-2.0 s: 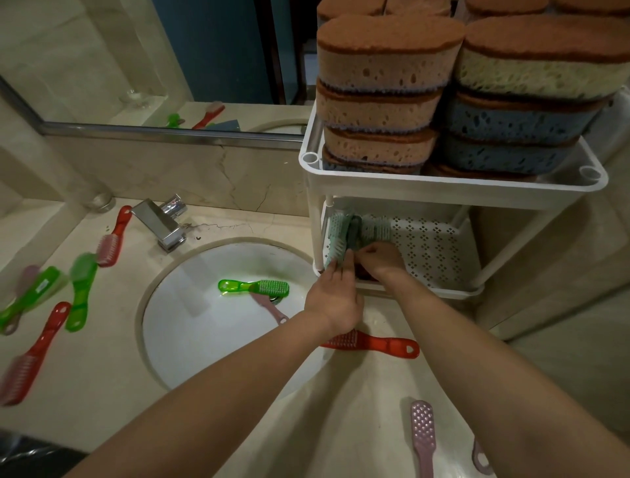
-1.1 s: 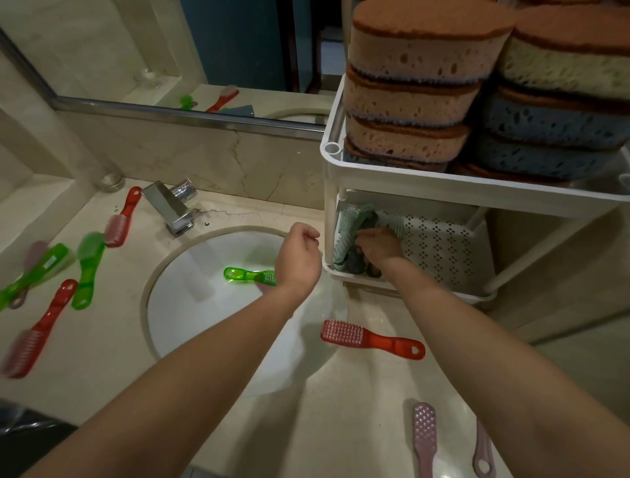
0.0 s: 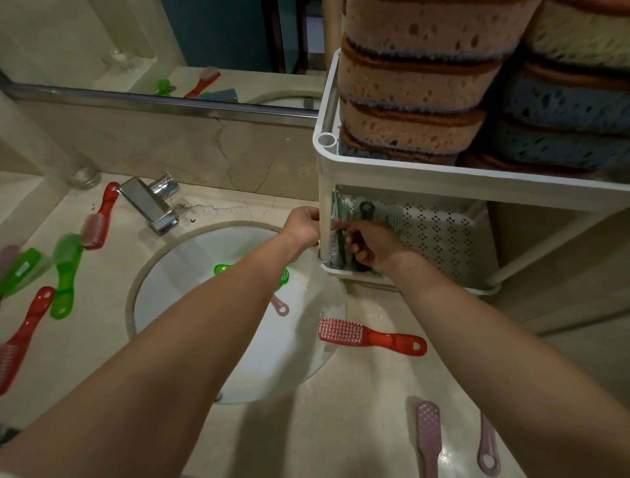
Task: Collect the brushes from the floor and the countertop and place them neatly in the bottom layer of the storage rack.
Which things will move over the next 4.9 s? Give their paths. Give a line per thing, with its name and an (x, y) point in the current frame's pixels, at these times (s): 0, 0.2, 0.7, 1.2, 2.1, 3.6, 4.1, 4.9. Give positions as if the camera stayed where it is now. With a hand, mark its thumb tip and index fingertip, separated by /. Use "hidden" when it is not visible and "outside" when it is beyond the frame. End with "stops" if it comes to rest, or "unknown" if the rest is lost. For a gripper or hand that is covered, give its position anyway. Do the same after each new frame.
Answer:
left hand: (339, 221)/(336, 219) (338, 220)/(335, 221) (328, 222)/(336, 223) (319, 201)/(340, 224) (280, 260)/(292, 253) outside outside outside
right hand: (347, 228)/(339, 233) (342, 226)/(337, 233) (346, 230)/(348, 240) (370, 230)/(368, 232) (334, 257)/(329, 267) outside outside outside

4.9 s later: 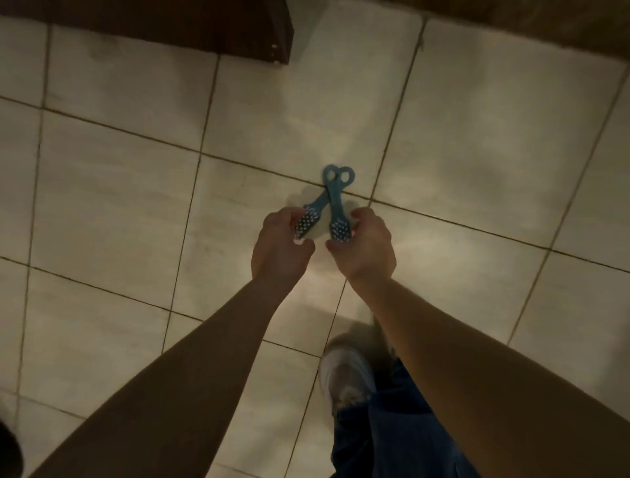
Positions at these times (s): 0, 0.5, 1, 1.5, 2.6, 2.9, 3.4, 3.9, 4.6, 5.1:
blue brush: (319, 204) (327, 204) (402, 219) hidden hidden hidden hidden hidden hidden hidden
blue brush: (336, 204) (320, 205) (522, 216) hidden hidden hidden hidden hidden hidden hidden
left hand: (311, 241)/(301, 210) (309, 222)/(293, 209) (395, 252)/(382, 246) unknown
right hand: (329, 239)/(348, 215) (320, 232)/(331, 229) (480, 294)/(486, 279) unknown

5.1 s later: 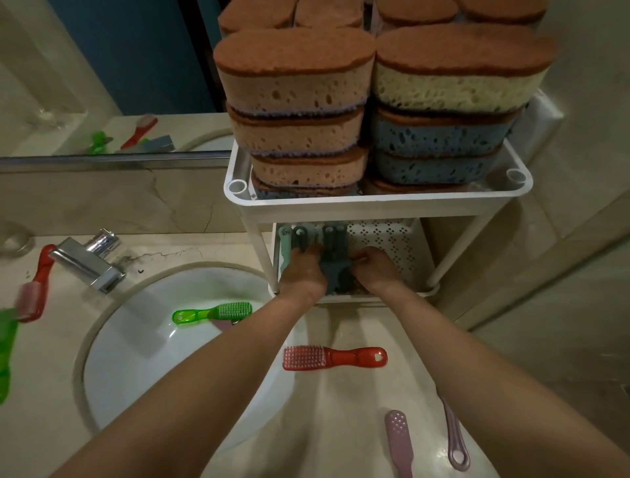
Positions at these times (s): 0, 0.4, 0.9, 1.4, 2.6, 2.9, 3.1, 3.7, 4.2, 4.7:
red brush: (335, 358) (335, 358) (335, 358) (335, 358) (299, 357) (225, 361) (166, 377) outside outside outside
left hand: (321, 266)/(324, 248) (324, 276)/(331, 252) (358, 369)/(374, 366) (339, 387)/(346, 373) (273, 334)/(255, 330) (217, 341)/(223, 345) (155, 337)/(158, 347) outside outside outside
right hand: (352, 266)/(348, 258) (361, 268)/(359, 260) (400, 381)/(392, 367) (376, 408)/(374, 383) (296, 373)/(293, 366) (225, 378)/(218, 366) (180, 371)/(165, 365) outside outside outside

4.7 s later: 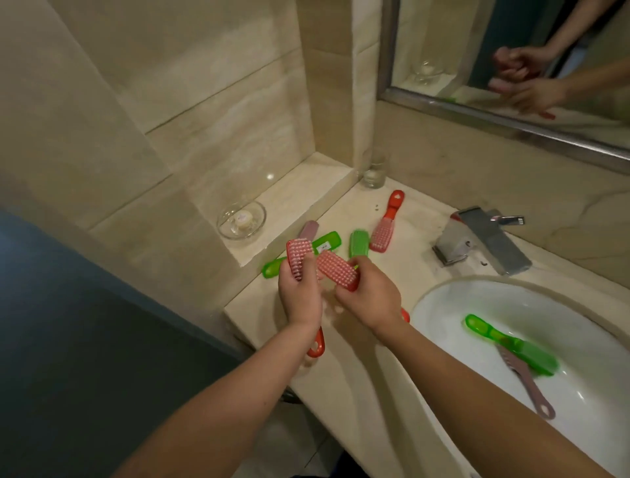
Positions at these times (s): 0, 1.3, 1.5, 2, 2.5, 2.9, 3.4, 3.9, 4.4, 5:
red brush: (307, 298) outside outside outside outside outside outside outside stops
red brush: (362, 287) outside outside outside outside outside outside outside stops
left hand: (311, 252)/(310, 259) outside outside outside outside outside outside outside outside (410, 299)/(422, 291)
right hand: (336, 285)/(346, 267) outside outside outside outside outside outside outside outside (472, 316)/(461, 304)

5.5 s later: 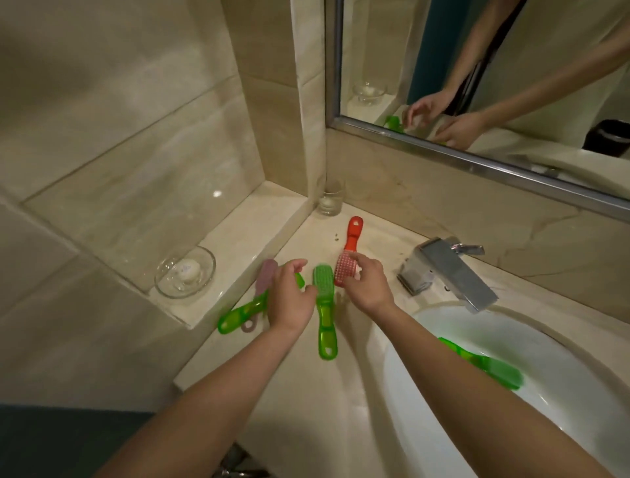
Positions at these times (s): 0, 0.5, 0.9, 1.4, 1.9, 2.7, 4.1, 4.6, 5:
red brush: (348, 251) (355, 251) (359, 265) (436, 322) (611, 462) outside outside outside outside
green brush with white label: (259, 305) (262, 308) (308, 283) (413, 330) (605, 467) outside outside outside outside
left hand: (310, 286)/(305, 263) (299, 283)/(290, 258) (323, 265)/(317, 248) (442, 325)/(439, 298) outside outside outside outside outside
right hand: (345, 277)/(348, 254) (340, 268)/(342, 269) (351, 281)/(376, 263) (456, 359)/(459, 336) outside outside outside outside outside

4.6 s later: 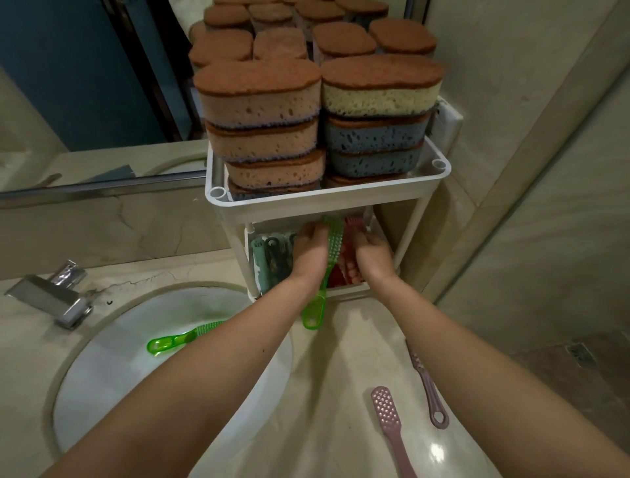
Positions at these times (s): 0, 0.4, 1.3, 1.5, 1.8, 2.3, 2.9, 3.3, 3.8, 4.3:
green brush with white label: (324, 273) (337, 235) (328, 253) stops
bright green brush: (188, 337) (188, 337) (188, 337) (188, 337) (188, 337) (188, 337) (179, 336) (188, 340) (168, 342) (82, 383)
left hand: (324, 225)/(329, 223) (340, 230)/(345, 221) (322, 273)/(329, 258) (322, 275)/(330, 259) (300, 291)/(315, 282) (192, 354)/(204, 340) (163, 353)/(168, 343) (171, 357)/(174, 341) (151, 355)/(157, 347) (72, 382)/(81, 383)
right hand: (357, 227)/(343, 241) (360, 231)/(349, 235) (344, 263)/(336, 256) (345, 264)/(337, 258) (333, 277)/(323, 267) (233, 340)/(217, 338) (176, 337)/(198, 318) (189, 340)/(197, 327) (169, 361)/(170, 342) (73, 392)/(87, 379)

